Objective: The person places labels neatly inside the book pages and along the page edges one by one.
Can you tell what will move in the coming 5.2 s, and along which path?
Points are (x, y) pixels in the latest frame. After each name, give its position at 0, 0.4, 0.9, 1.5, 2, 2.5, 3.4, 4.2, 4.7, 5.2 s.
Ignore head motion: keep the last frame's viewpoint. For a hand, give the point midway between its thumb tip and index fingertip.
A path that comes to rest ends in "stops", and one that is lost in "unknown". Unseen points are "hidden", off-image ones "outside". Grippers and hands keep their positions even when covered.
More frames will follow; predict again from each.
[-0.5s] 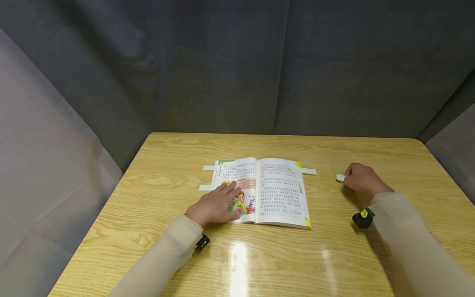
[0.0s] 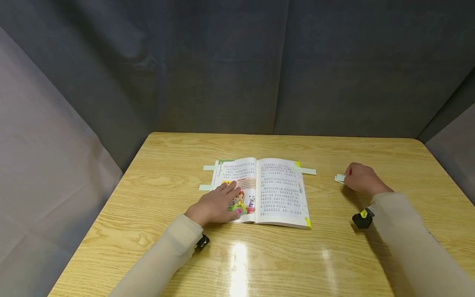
pale green sticky label: (341, 177) (341, 177) (342, 177) (322, 177) (309, 180) (303, 183) (299, 187) (297, 186) (297, 186) hidden
right hand: (352, 178) (351, 177) (350, 176) (329, 176) (316, 178) (309, 181) (305, 185) (304, 184) (306, 186) (301, 187)

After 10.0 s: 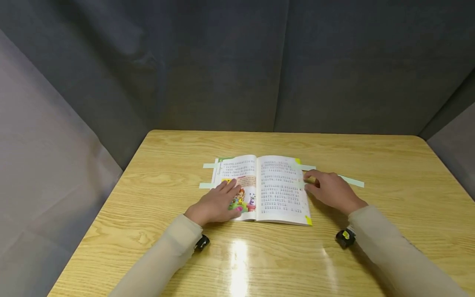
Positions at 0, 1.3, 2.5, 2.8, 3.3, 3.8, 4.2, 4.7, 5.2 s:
right hand: (310, 182) (355, 178) (353, 179) stops

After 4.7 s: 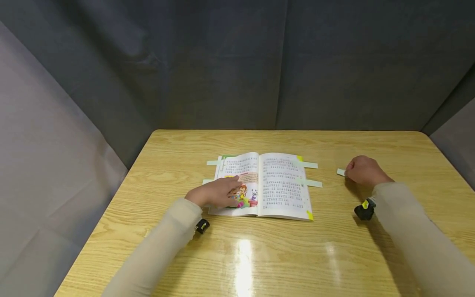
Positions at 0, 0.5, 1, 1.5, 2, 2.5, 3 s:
pale green sticky label: (341, 172) (342, 172) (342, 171) (342, 171) (343, 171) (344, 169) (327, 175)
right hand: (352, 174) (353, 173) (353, 171) (353, 171) (354, 171) (354, 170) (336, 173)

